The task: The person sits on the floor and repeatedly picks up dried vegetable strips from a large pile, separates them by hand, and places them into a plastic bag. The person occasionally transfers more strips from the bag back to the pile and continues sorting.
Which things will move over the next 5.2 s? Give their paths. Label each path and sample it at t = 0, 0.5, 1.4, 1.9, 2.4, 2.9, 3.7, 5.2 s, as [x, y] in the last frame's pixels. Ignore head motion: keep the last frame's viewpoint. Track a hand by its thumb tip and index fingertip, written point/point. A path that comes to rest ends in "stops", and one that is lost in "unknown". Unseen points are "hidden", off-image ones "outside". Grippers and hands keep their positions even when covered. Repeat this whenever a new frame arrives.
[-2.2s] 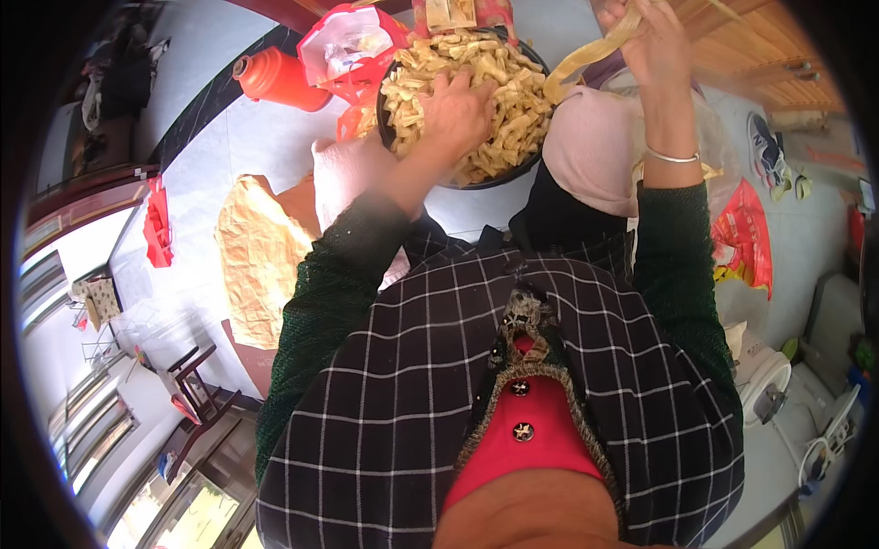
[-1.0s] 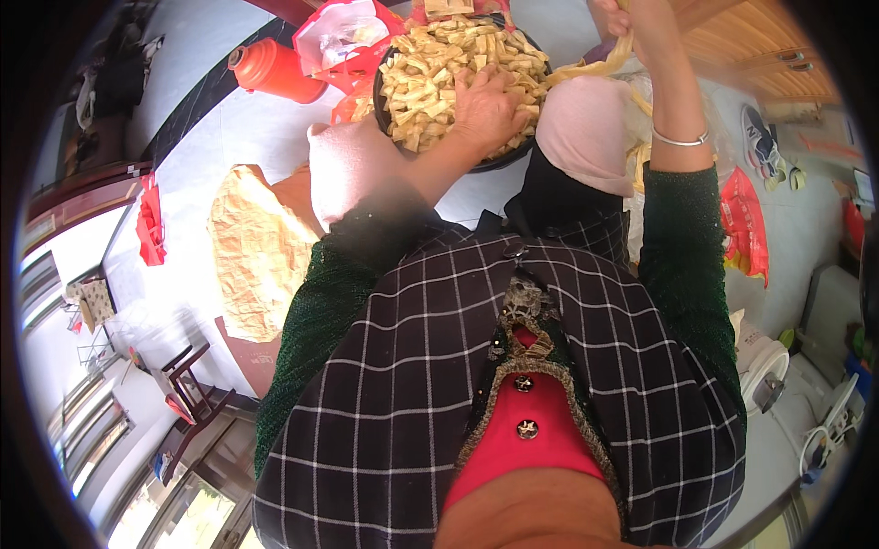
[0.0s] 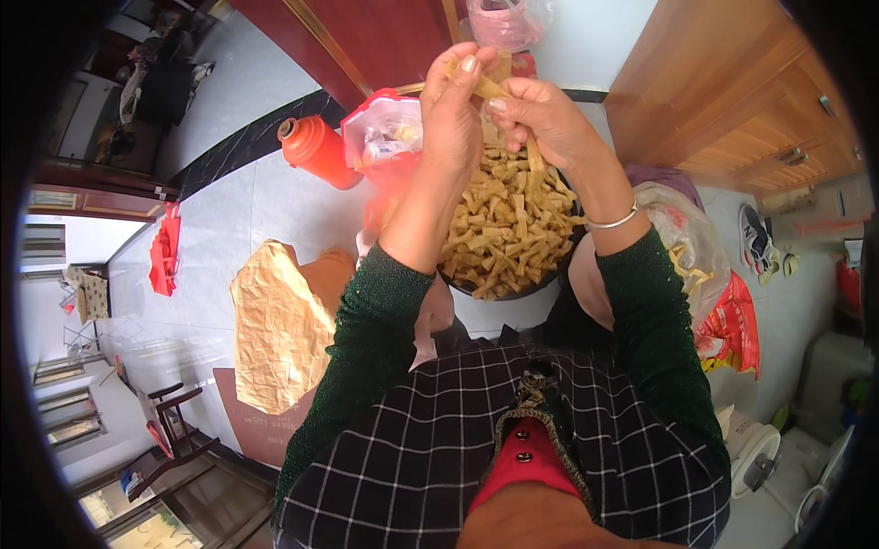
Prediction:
long pale yellow strip: [489, 89] [463, 117] [502, 138] [500, 131] [497, 126] [503, 145] [503, 122] [496, 112]
left hand: [458, 56]/[473, 49] [366, 57]/[414, 67] [489, 128]/[490, 131] [479, 126]/[482, 123] [467, 118]/[469, 130] [492, 146]/[490, 136] [486, 126]/[481, 119] [488, 120]/[499, 106]
right hand: [493, 96]/[495, 113] [489, 125]/[488, 145] [503, 130]/[513, 148] [512, 130]/[501, 128] [523, 124]/[518, 128] [512, 139]/[517, 147] [520, 117]/[521, 121] [484, 129]/[490, 123]

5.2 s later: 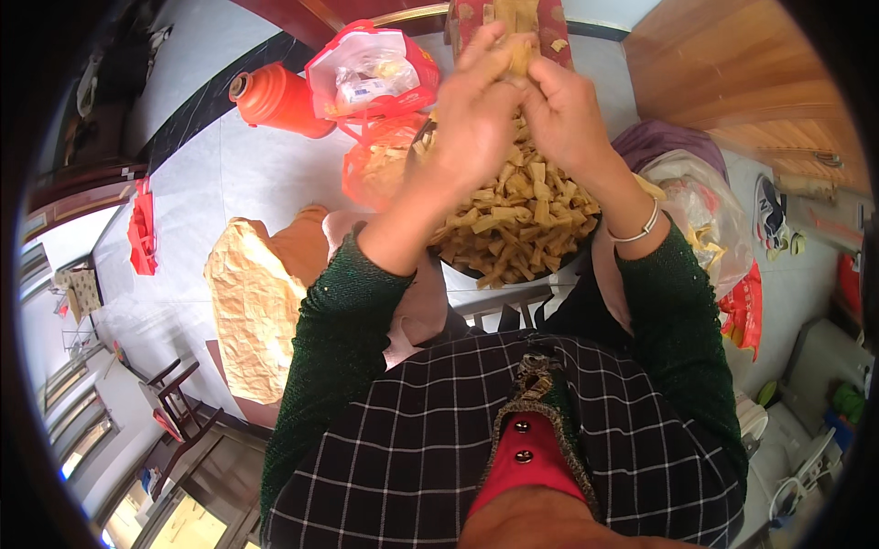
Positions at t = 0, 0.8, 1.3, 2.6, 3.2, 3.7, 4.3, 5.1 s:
long pale yellow strip: [518, 58] [515, 77] [523, 67] [536, 58] [465, 75] [517, 55] [509, 72] [535, 84]
left hand: [506, 70]/[523, 49] [492, 66]/[485, 66] [525, 82]/[516, 98] [490, 43]/[475, 37] outside/[354, 13] [507, 77]/[518, 51] [489, 62]/[491, 62] [460, 78]/[468, 101]
right hand: [499, 83]/[507, 71] [534, 89]/[513, 78] [536, 75]/[516, 76] [541, 42]/[551, 49] [503, 82]/[491, 104] [506, 67]/[508, 70] [509, 78]/[511, 77] [585, 81]/[577, 89]

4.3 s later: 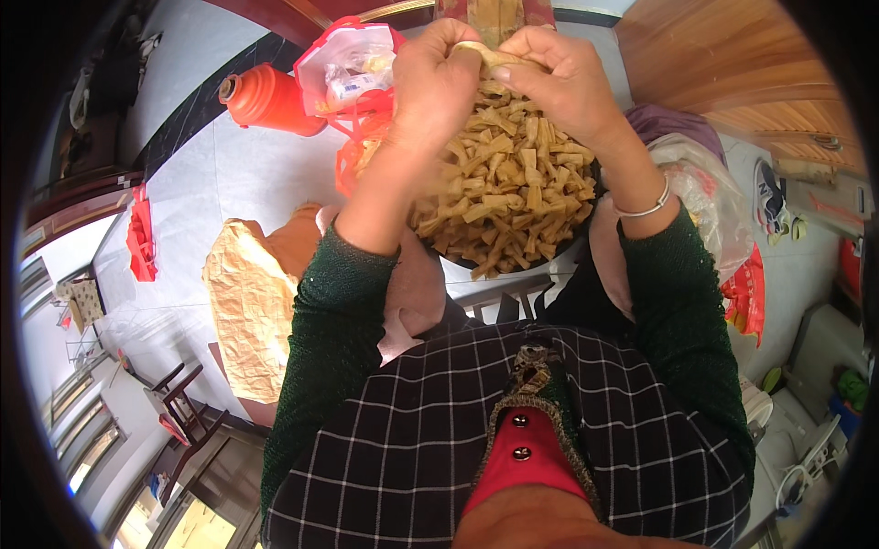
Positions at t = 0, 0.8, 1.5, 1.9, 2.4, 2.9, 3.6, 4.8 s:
long pale yellow strip: [492, 58] [516, 68] [506, 54] [520, 43] [450, 70] [508, 36] [498, 64] [511, 87]
left hand: [472, 49]/[473, 49] [437, 65]/[447, 87] [479, 59]/[473, 65] [482, 86]/[454, 96] [316, 6]/[358, 21] [488, 64]/[500, 42] [466, 58]/[463, 52] [488, 104]/[486, 111]
right hand: [491, 64]/[493, 63] [569, 62]/[562, 72] [526, 50]/[526, 59] [533, 38]/[539, 51] [477, 76]/[467, 95] [498, 59]/[499, 73] [518, 59]/[502, 69] [533, 78]/[540, 94]

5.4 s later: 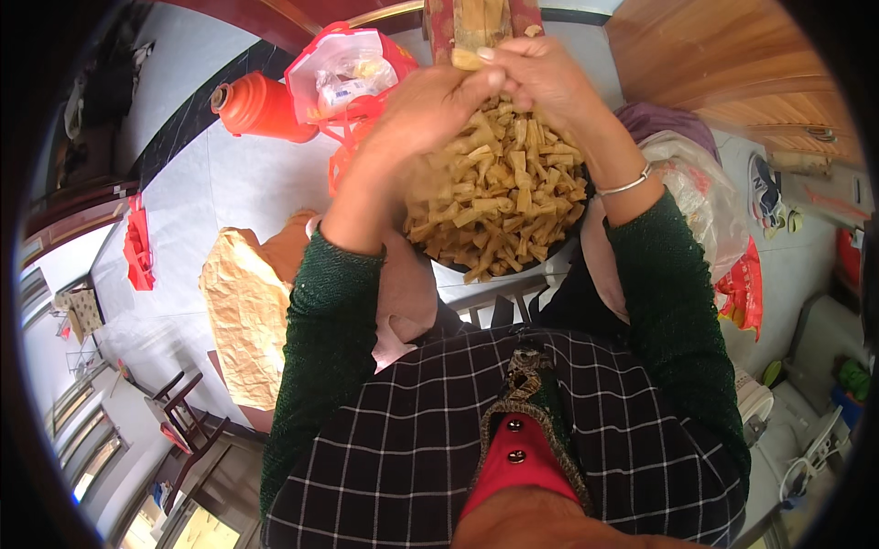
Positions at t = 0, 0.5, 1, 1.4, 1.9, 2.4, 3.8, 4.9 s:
long pale yellow strip: [470, 59] [446, 52] [493, 43] [487, 62] [496, 56] [509, 55] [463, 38] [492, 61]
left hand: [500, 79]/[489, 74] outside/[358, 2] [477, 62]/[472, 60] [465, 59]/[475, 60] [497, 69]/[472, 64] [447, 59]/[444, 95] [446, 11]/[488, 0] [468, 59]/[481, 63]
right hand: [485, 46]/[485, 74] [497, 39]/[482, 68] [496, 47]/[495, 74] [496, 58]/[491, 64] [521, 54]/[497, 49] [564, 52]/[554, 60] [486, 38]/[471, 68] [496, 65]/[508, 83]

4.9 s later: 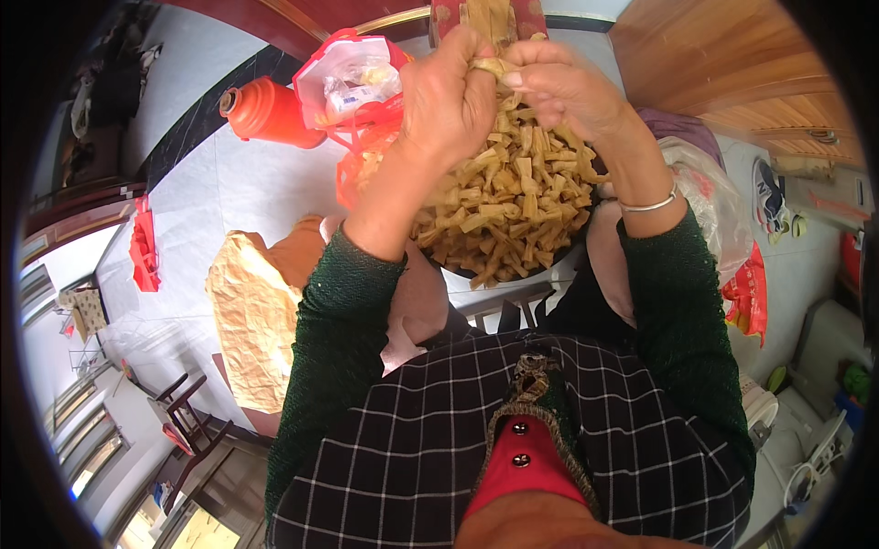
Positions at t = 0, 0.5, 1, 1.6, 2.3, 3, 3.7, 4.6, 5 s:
long pale yellow strip: [497, 69] [504, 69] [510, 67] [519, 104] [496, 53] [589, 126] [476, 77] [535, 107] [461, 86]
left hand: [474, 67]/[486, 70] [490, 71]/[470, 72] [449, 66]/[457, 81] [508, 121]/[494, 109] [473, 60]/[468, 49] [506, 111]/[476, 117] [493, 81]/[497, 61] [514, 66]/[522, 49] [301, 5]/[345, 18]
right hand: [501, 73]/[514, 90] [526, 54]/[507, 65] [561, 65]/[542, 75] [529, 93]/[544, 107] [511, 46]/[523, 58] [554, 13]/[549, 37] [508, 73]/[503, 101] [506, 66]/[502, 86] [482, 79]/[484, 105]

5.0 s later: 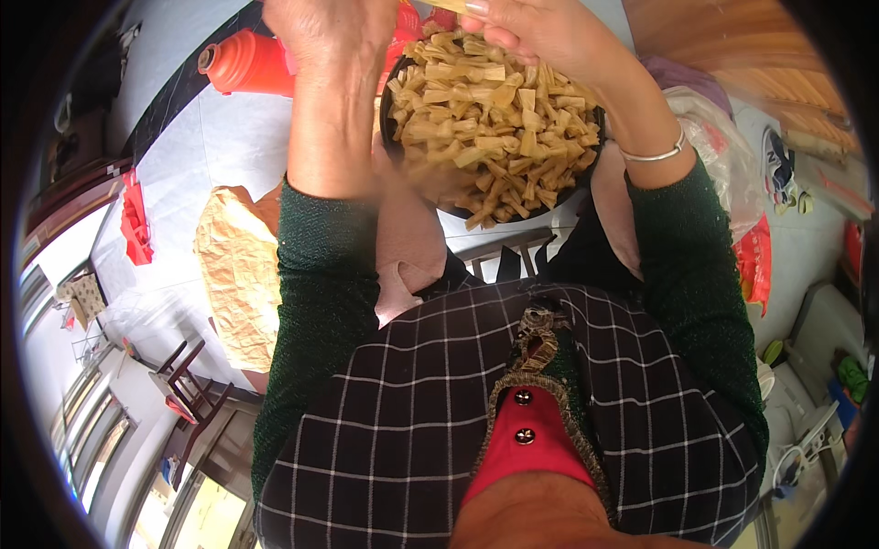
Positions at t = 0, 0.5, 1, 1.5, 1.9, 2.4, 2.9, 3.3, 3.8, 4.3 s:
long pale yellow strip: [450, 5] outside [496, 9] outside outside [488, 3] [499, 27] [516, 40] outside outside
left hand: outside outside outside outside outside outside/[446, 8] [454, 26]/[455, 32] [495, 59]/[496, 61] outside outside
right hand: outside/[478, 27] [473, 2]/outside outside/[533, 21] outside outside [518, 2]/[511, 15] [543, 16]/[543, 26] [535, 30]/[546, 45] outside outside/[456, 16]

